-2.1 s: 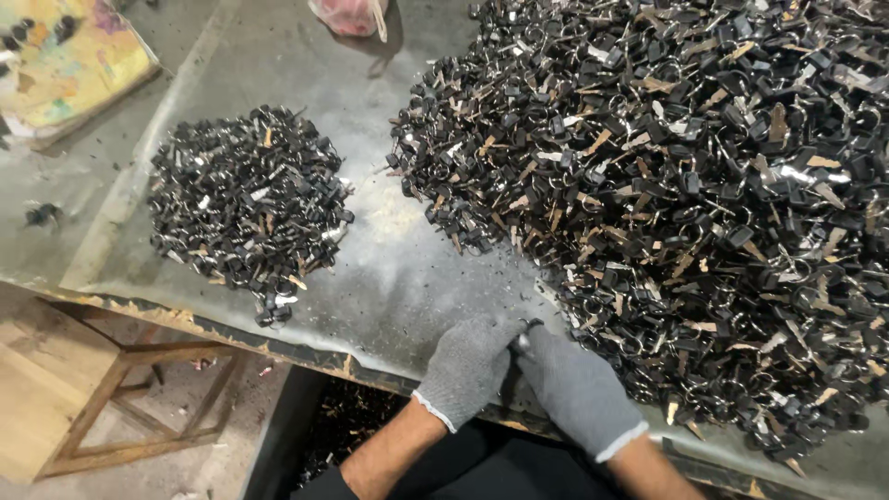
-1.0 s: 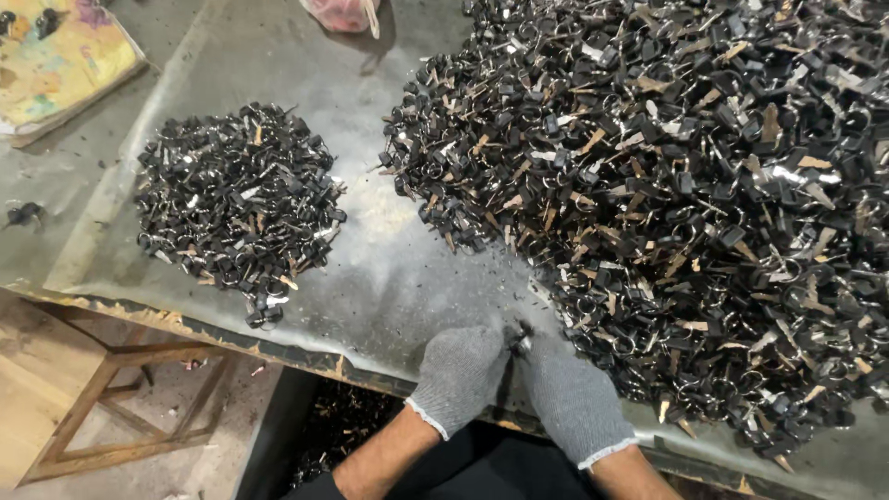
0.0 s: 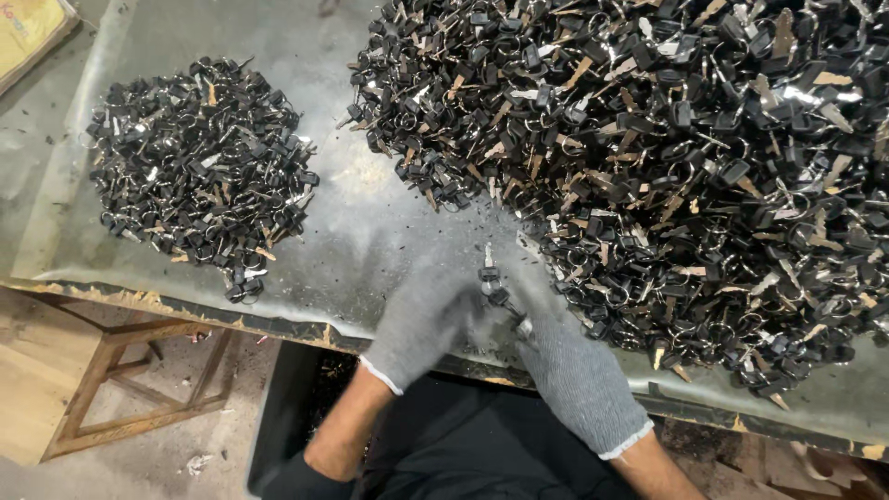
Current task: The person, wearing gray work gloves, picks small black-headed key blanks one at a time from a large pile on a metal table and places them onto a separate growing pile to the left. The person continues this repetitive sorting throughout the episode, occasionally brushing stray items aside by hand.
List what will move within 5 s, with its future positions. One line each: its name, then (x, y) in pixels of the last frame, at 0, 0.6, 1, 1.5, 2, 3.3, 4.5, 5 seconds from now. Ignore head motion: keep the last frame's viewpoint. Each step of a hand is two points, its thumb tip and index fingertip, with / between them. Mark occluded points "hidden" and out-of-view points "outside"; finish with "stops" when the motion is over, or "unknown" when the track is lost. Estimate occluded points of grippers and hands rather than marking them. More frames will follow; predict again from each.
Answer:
black-headed keys on a ring: (493, 285) (487, 280) (490, 278) (488, 275) (495, 286) (497, 279) (505, 273) (506, 271)
left hand: (478, 310)/(483, 292) (485, 301)/(477, 273) (480, 298)/(477, 287) (481, 294)/(479, 290) (487, 296)/(482, 292) (486, 297)/(492, 279) (485, 298)/(493, 264) (484, 298)/(496, 281)
right hand: (519, 351)/(529, 288) (513, 336)/(530, 301) (504, 317)/(514, 279) (508, 314)/(507, 287) (512, 310)/(519, 292) (509, 311)/(521, 289) (523, 311)/(532, 280) (506, 306)/(518, 294)

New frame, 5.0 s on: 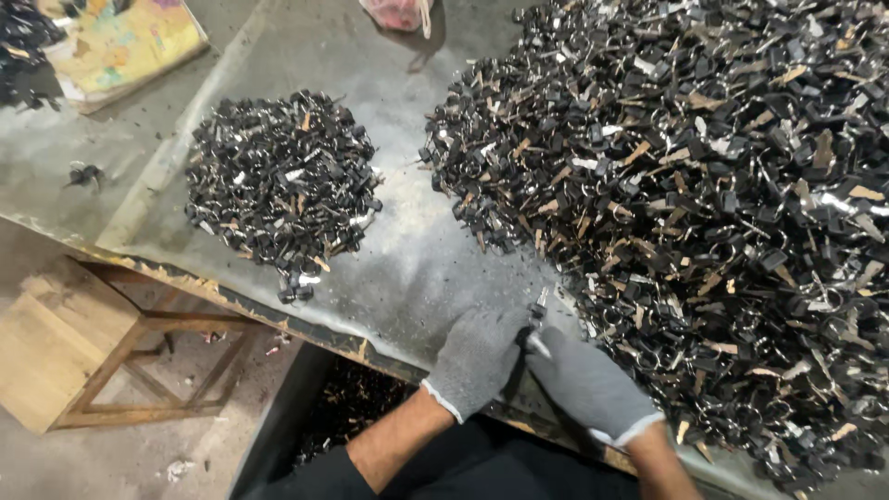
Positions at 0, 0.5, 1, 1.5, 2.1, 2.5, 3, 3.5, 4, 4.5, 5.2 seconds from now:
left hand: (511, 342)/(525, 327) (517, 350)/(511, 344) (520, 347)/(517, 335) (527, 344)/(532, 325) (516, 341)/(522, 334) (524, 342)/(523, 331) (525, 340)/(527, 331) (527, 344)/(528, 332) (529, 343)/(530, 335) (516, 343)/(540, 321) (523, 348)/(532, 330)
right hand: (530, 354)/(542, 345) (544, 367)/(557, 355) (548, 355)/(566, 336) (548, 358)/(563, 344) (540, 369)/(555, 350) (543, 358)/(556, 338) (543, 356)/(561, 343) (545, 353)/(561, 339) (547, 351)/(566, 349) (534, 357)/(546, 342) (545, 357)/(563, 346)

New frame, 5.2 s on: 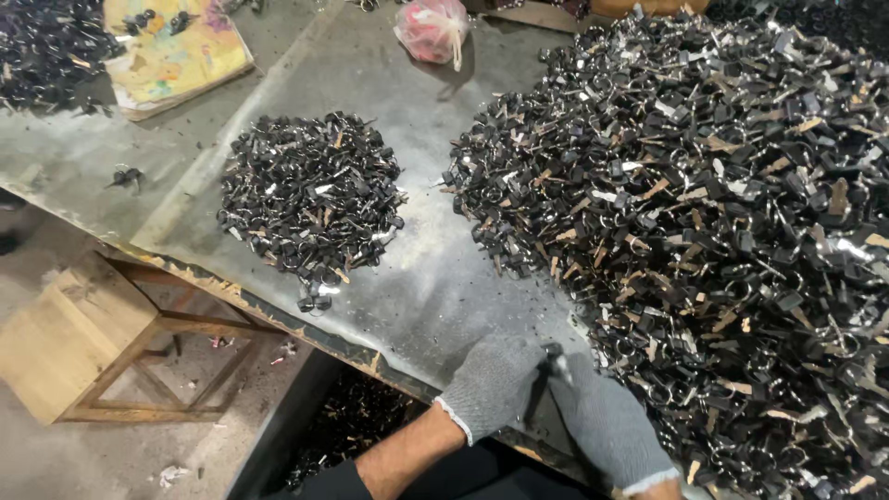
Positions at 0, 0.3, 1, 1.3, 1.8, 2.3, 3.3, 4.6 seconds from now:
left hand: (533, 374)/(542, 357) (536, 374)/(541, 360) (536, 371)/(534, 362) (531, 373)/(536, 361) (529, 371)/(538, 359) (533, 373)/(536, 363) (525, 369)/(539, 349) (534, 377)/(525, 367)

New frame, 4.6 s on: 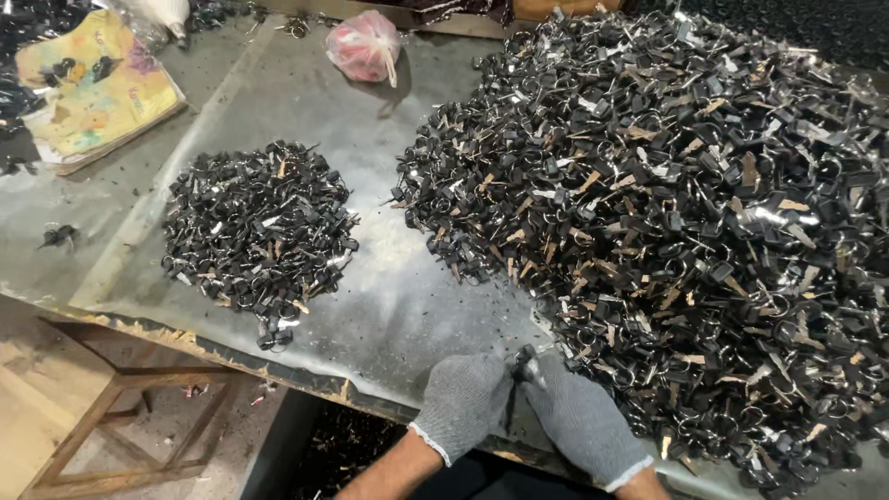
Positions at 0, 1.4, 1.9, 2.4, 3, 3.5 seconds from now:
left hand: (509, 378)/(500, 371) (503, 391)/(486, 379) (516, 356)/(523, 340) (502, 373)/(511, 348) (489, 263)/(488, 261) (518, 286)/(522, 272)
right hand: (530, 391)/(544, 375) (524, 419)/(533, 378) (519, 415)/(534, 404) (522, 378)/(532, 371) (520, 385)/(538, 370) (527, 390)/(547, 362)

